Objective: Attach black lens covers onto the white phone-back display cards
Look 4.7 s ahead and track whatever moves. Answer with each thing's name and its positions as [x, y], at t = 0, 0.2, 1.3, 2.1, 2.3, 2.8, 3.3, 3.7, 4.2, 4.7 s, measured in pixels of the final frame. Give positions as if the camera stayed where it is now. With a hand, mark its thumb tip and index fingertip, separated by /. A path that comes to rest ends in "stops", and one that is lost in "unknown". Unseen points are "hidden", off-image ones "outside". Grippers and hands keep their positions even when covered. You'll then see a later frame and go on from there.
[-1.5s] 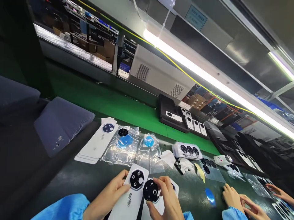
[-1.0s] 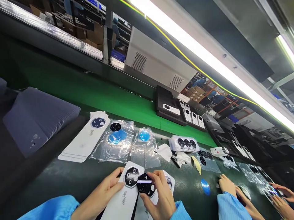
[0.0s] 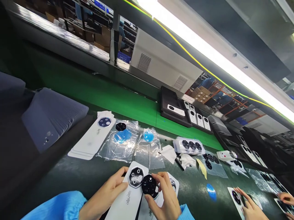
round black lens cover: [150, 186] [151, 185] [151, 184] [151, 184] [150, 183] [137, 178] [137, 178] [137, 178] [137, 178] [135, 179]
left hand: [136, 180]/[136, 175] [136, 180]/[136, 175] [133, 179]/[135, 172] [137, 177]/[135, 173] [136, 178]/[135, 173] [135, 179]/[136, 175] [135, 179]/[136, 175] [135, 180]/[135, 175] [133, 181]/[135, 176] [133, 173]/[133, 173]
right hand: [150, 194]/[150, 176] [151, 192]/[151, 175] [152, 190]/[152, 174] [152, 188]/[152, 173] [151, 187]/[151, 172] [140, 186]/[139, 169] [139, 186]/[139, 169] [140, 186]/[139, 171] [140, 186]/[138, 171] [133, 190]/[137, 172]

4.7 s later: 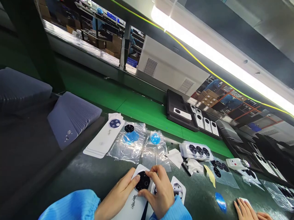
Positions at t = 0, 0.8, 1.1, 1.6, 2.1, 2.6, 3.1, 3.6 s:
white phone-back display card: [134, 199] [131, 202] [131, 203] [132, 203] [130, 205] [131, 205] [136, 207] [139, 210]
round black lens cover: [143, 181] [141, 183] [141, 183] [143, 183] [141, 184] [141, 184] [142, 191] [144, 194]
left hand: [142, 174]/[141, 175] [143, 174]/[140, 181] [143, 173]/[137, 183] [146, 178]/[143, 182] [147, 191]/[147, 182] [149, 190]/[148, 181] [142, 196]/[140, 175] unknown
right hand: [140, 192]/[145, 174] [144, 185]/[147, 171] [154, 179]/[149, 174] [154, 179]/[149, 178] [153, 181]/[149, 179] [153, 179]/[149, 181] [143, 206]/[149, 196] [142, 202]/[150, 200]

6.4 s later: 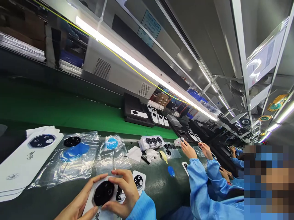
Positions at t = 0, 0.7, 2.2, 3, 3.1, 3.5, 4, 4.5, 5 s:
white phone-back display card: [98, 208] [96, 216] outside outside outside outside outside outside [75, 216]
round black lens cover: [104, 193] [103, 192] [96, 196] [92, 198] [91, 198] [90, 198] [90, 200] [89, 203] [87, 188]
right hand: [97, 212]/[107, 178] [106, 202]/[104, 181] [110, 184]/[104, 181] [104, 186]/[99, 190] [104, 186]/[99, 189] [102, 186]/[96, 189] [96, 194]/[97, 200] [94, 189]/[98, 194] [95, 178]/[97, 182]

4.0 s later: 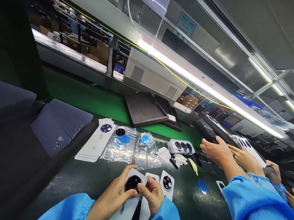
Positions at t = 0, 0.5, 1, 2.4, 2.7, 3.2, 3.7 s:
white phone-back display card: [126, 201] [127, 201] [126, 193] [131, 187] [131, 186] [131, 185] [132, 183]
round black lens cover: [133, 185] [133, 187] [133, 175] [136, 168] [138, 166] [138, 166] [138, 164]
left hand: [137, 188]/[137, 168] [137, 178]/[135, 179] [137, 161]/[132, 170] [137, 157]/[129, 167] [140, 170]/[137, 165] [138, 167]/[136, 166] [139, 163]/[135, 166]
right hand: [138, 182]/[138, 188] [139, 177]/[138, 183] [139, 168]/[138, 172] [143, 164]/[139, 166] [140, 170]/[137, 168] [139, 170]/[137, 170] [143, 163]/[138, 164]

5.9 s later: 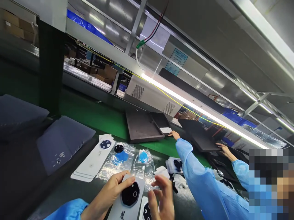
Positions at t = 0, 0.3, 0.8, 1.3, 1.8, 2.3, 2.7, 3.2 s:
white phone-back display card: [126, 206] [125, 212] [128, 209] [133, 210] [135, 213] [130, 211] [129, 205] [130, 205]
round black lens cover: [130, 193] [131, 200] [135, 192] [140, 190] [141, 192] [137, 190] [136, 186] [135, 185]
left hand: [136, 175]/[129, 184] [141, 182]/[129, 192] [139, 176]/[136, 185] [140, 190]/[140, 186] [140, 186]/[139, 192] [138, 189]/[137, 187] [135, 180]/[136, 180] [131, 177]/[131, 172]
right hand: [149, 184]/[148, 177] [138, 187]/[137, 195] [143, 190]/[138, 195] [141, 197]/[139, 195] [147, 193]/[141, 203] [144, 195]/[140, 187] [145, 189]/[146, 182] [145, 188]/[145, 182]

